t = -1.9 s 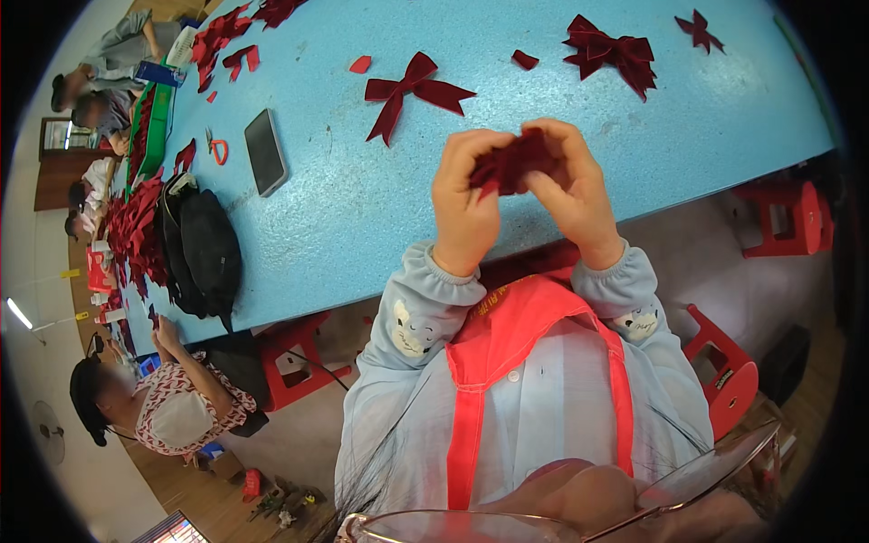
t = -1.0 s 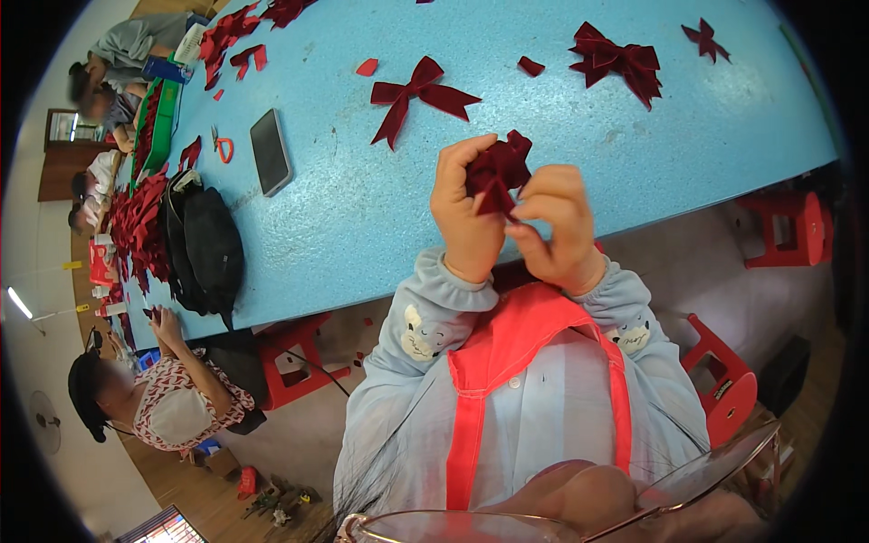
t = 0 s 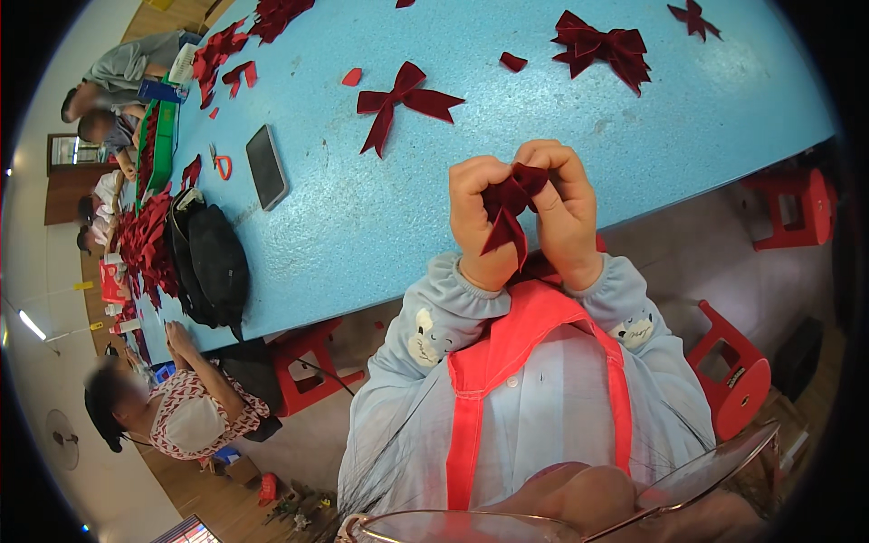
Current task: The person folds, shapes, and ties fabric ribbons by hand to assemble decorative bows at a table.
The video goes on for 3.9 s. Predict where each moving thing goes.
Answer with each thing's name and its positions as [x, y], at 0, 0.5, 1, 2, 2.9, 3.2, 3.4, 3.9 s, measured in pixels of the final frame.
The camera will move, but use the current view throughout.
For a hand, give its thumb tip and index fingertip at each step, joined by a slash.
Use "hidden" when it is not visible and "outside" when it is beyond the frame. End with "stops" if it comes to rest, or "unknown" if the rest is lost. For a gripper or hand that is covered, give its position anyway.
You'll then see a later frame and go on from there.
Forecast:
dark red velvet ribbon bow: [511, 200] [516, 206] [516, 209] [525, 212] [528, 217] [532, 203] [522, 201] [510, 214]
left hand: [517, 188]/[505, 174] [528, 197]/[507, 186] [518, 202]/[511, 191] [537, 212]/[519, 200] [544, 226]/[526, 207] [532, 204]/[523, 191] [520, 200]/[512, 184] [523, 218]/[506, 196]
right hand: [532, 186]/[530, 168] [534, 180]/[531, 173] [527, 193]/[534, 181] [532, 198]/[545, 185] [538, 193]/[545, 185] [550, 180]/[552, 173] [535, 185]/[536, 172] [522, 181]/[514, 175]

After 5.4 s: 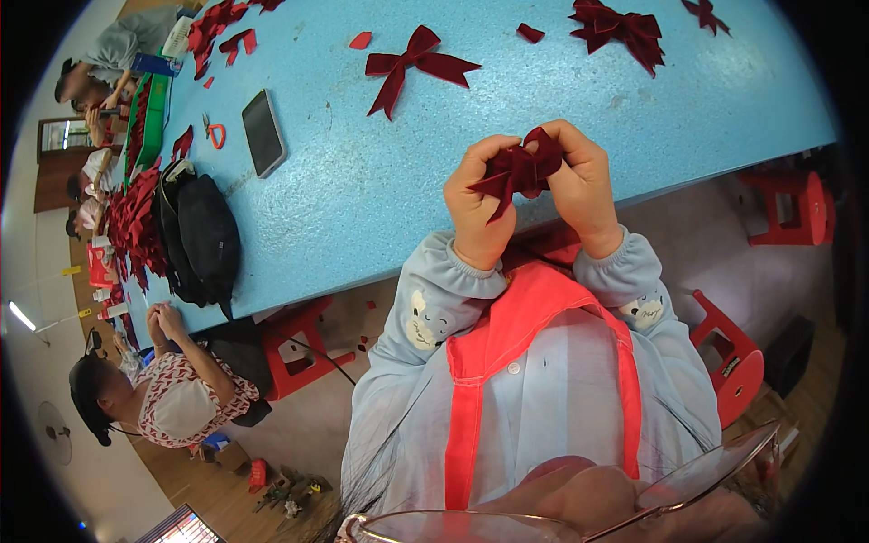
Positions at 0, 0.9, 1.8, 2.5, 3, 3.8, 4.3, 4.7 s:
dark red velvet ribbon bow: [520, 167] [536, 146] [541, 155] [539, 170] [529, 163] [535, 147] [527, 156] [526, 156]
left hand: [515, 165]/[516, 143] [521, 168]/[515, 150] [518, 176]/[511, 139] [537, 188]/[517, 140] [510, 171]/[486, 153] [491, 184]/[501, 161] [498, 174]/[501, 157] [509, 179]/[507, 148]
right hand: [538, 147]/[532, 151] [554, 153]/[525, 118] [551, 163]/[529, 128] [557, 182]/[514, 147] [548, 166]/[527, 136] [535, 144]/[533, 110] [525, 170]/[516, 120] [529, 167]/[516, 118]

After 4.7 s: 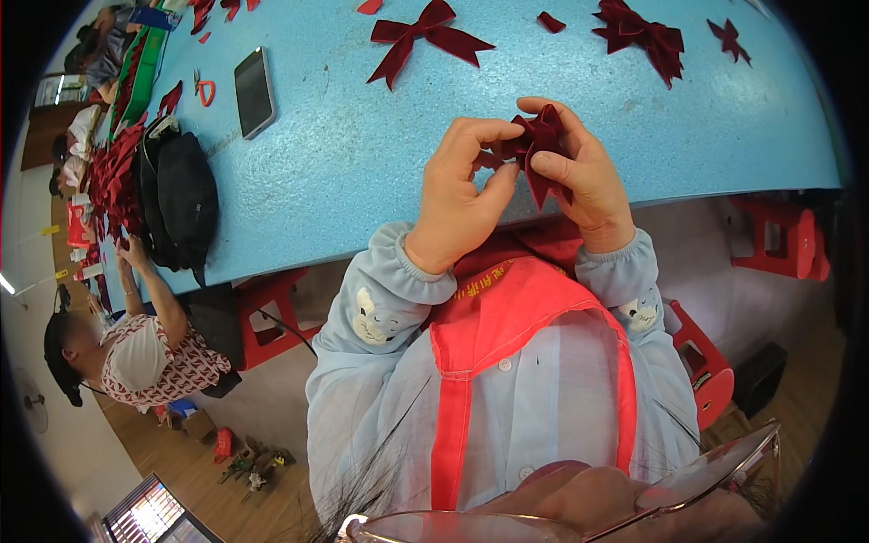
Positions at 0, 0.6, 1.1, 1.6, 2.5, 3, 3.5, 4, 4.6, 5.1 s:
dark red velvet ribbon bow: [535, 145] [523, 148] [509, 153] [505, 154] [517, 159] [537, 163] [549, 162] [558, 157] [546, 156] [536, 149]
left hand: [513, 166]/[516, 134] [499, 159]/[503, 121] [478, 146]/[494, 124] [477, 144]/[486, 122] [506, 152]/[523, 136] [516, 158]/[520, 146] [531, 155]/[534, 123] [529, 145]/[532, 140] [519, 133]/[526, 127] [506, 126]/[507, 124]
right hand: [538, 157]/[528, 105] [520, 171]/[518, 107] [517, 178]/[513, 111] [532, 160]/[530, 125] [547, 154]/[538, 136] [555, 156]/[553, 140] [563, 158]/[557, 135] [579, 152]/[575, 133] [568, 152]/[559, 132] [562, 153]/[562, 132]

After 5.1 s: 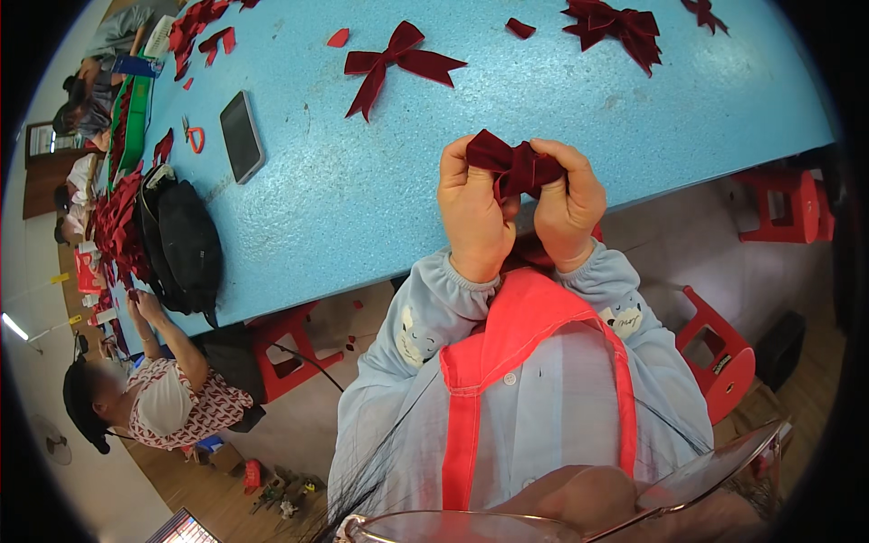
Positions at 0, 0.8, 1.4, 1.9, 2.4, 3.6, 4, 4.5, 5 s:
dark red velvet ribbon bow: [517, 167] [514, 169] [513, 165] [501, 169] [520, 172] [514, 164] [511, 170] [512, 171] [491, 168]
left hand: [484, 148]/[485, 145] [475, 144]/[485, 138] [475, 146]/[480, 143] [474, 150]/[479, 146] [482, 153]/[486, 154] [485, 147]/[488, 149] [480, 154]/[481, 158] [485, 156]/[486, 158] [463, 150]/[468, 152]
right hand: [544, 166]/[540, 146] [537, 171]/[537, 164] [532, 163]/[534, 153] [526, 165]/[536, 140] [552, 159]/[548, 150] [547, 142]/[544, 136] [552, 149]/[539, 140] [547, 158]/[536, 140] [528, 168]/[542, 154]

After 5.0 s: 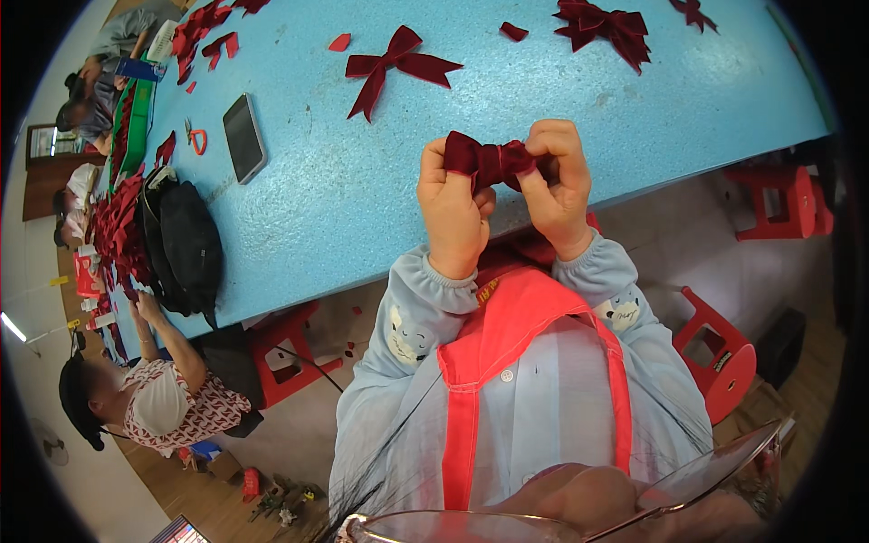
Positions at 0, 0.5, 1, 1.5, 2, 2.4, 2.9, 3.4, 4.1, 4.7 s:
dark red velvet ribbon bow: [489, 162] [483, 161] [471, 162] [482, 168] [486, 165] [497, 165] [516, 171] [510, 174] [524, 135] [503, 141]
left hand: [461, 145]/[465, 147] [455, 146]/[460, 150] [443, 148]/[446, 149] [460, 159]/[458, 152] [456, 153]/[463, 157] [466, 158]/[471, 158] [488, 155]/[494, 155] [479, 151]/[477, 156] [439, 144]/[433, 133] [454, 131]/[472, 121]
right hand: [524, 161]/[537, 147] [518, 168]/[536, 149] [514, 170]/[526, 154] [519, 174]/[537, 162] [532, 161]/[557, 155] [521, 157]/[525, 134] [543, 144]/[533, 152] [544, 157]/[532, 165] [562, 136]/[555, 128] [556, 112]/[547, 111]

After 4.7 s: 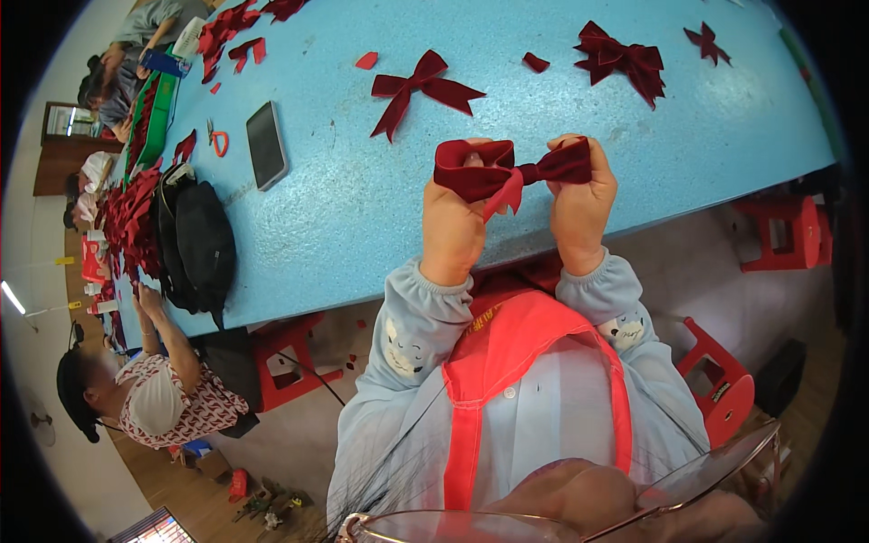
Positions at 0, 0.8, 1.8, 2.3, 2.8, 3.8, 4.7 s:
dark red velvet ribbon bow: [520, 172] [510, 180] [487, 182] [502, 186] [505, 192] [503, 208] [517, 200]
left hand: [475, 160]/[492, 151] [474, 180]/[466, 146] [473, 180]/[484, 166] [491, 201]/[494, 182] [499, 207]/[501, 179] [499, 205]/[513, 196] [505, 208]/[504, 208]
right hand: [572, 146]/[563, 145] [548, 174]/[544, 161] [536, 174]/[531, 152] [516, 186]/[520, 177] [516, 190]/[518, 190] [516, 192]/[516, 196] [524, 193]/[513, 172]

